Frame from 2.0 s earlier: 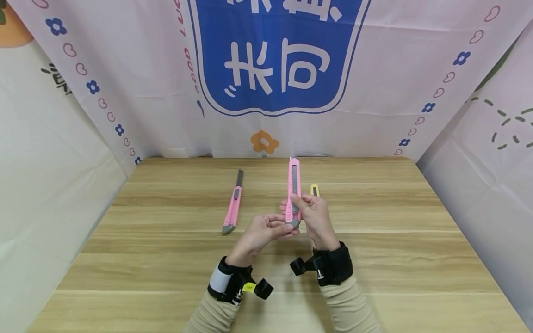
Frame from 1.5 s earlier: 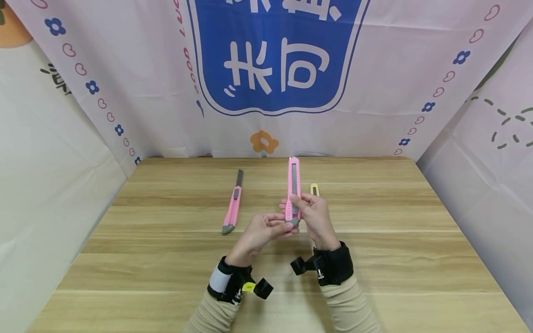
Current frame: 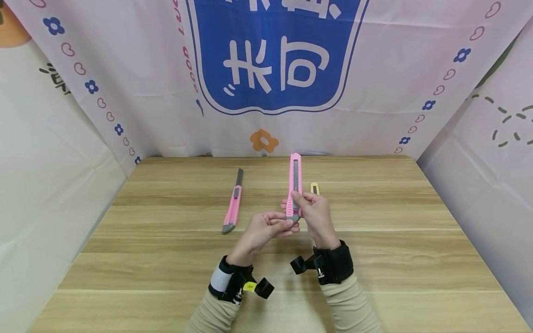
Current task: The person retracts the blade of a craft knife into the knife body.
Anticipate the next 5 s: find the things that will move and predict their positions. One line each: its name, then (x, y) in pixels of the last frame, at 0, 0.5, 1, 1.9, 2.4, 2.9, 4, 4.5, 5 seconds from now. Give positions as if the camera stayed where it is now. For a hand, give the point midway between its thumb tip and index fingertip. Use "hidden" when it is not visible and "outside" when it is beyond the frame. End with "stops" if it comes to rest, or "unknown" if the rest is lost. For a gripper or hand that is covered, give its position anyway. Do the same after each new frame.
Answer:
pink craft knife: (294, 189) (294, 188) (294, 188) (295, 186) (296, 185) (288, 188) (279, 195) (271, 201) (272, 206)
left hand: (285, 221) (285, 221) (284, 220) (285, 217) (279, 208) (282, 208) (272, 213) (264, 216) (264, 218)
right hand: (283, 192) (283, 193) (282, 193) (284, 193) (282, 193) (276, 197) (288, 193) (304, 187) (316, 184)

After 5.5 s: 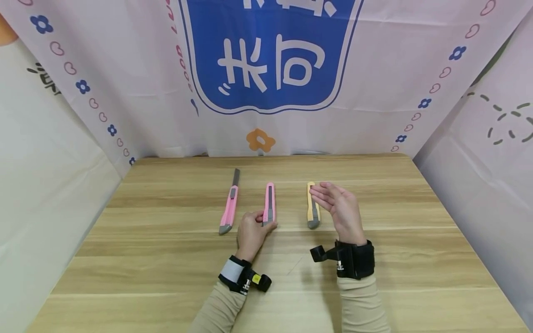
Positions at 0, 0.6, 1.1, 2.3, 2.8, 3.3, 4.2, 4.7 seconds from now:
pink craft knife: (231, 205) (231, 205) (231, 205) (229, 204) (229, 203) (230, 199) (244, 190) (255, 191)
left hand: (264, 218) (263, 218) (238, 209) (223, 216) (222, 216) (224, 211) (236, 207) (246, 208)
right hand: (314, 183) (313, 184) (312, 184) (309, 185) (309, 185) (307, 185) (297, 188) (290, 190)

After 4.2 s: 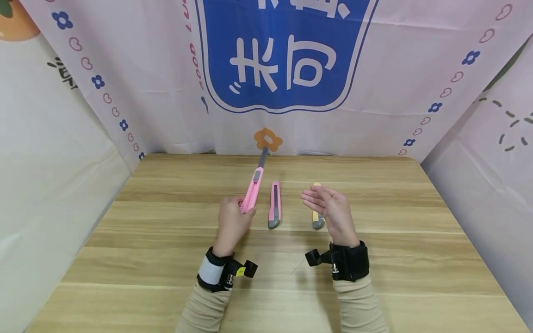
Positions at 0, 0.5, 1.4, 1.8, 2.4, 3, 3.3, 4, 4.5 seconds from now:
pink craft knife: (253, 188) (264, 189) (291, 195) (293, 196) (301, 194) (302, 195) (304, 199) (308, 206) (309, 205)
left hand: (243, 205) (254, 205) (278, 214) (285, 217) (292, 228) (293, 230) (293, 234) (294, 239) (294, 240)
right hand: (304, 187) (298, 189) (283, 196) (285, 195) (292, 192) (292, 188) (295, 185) (299, 185) (301, 185)

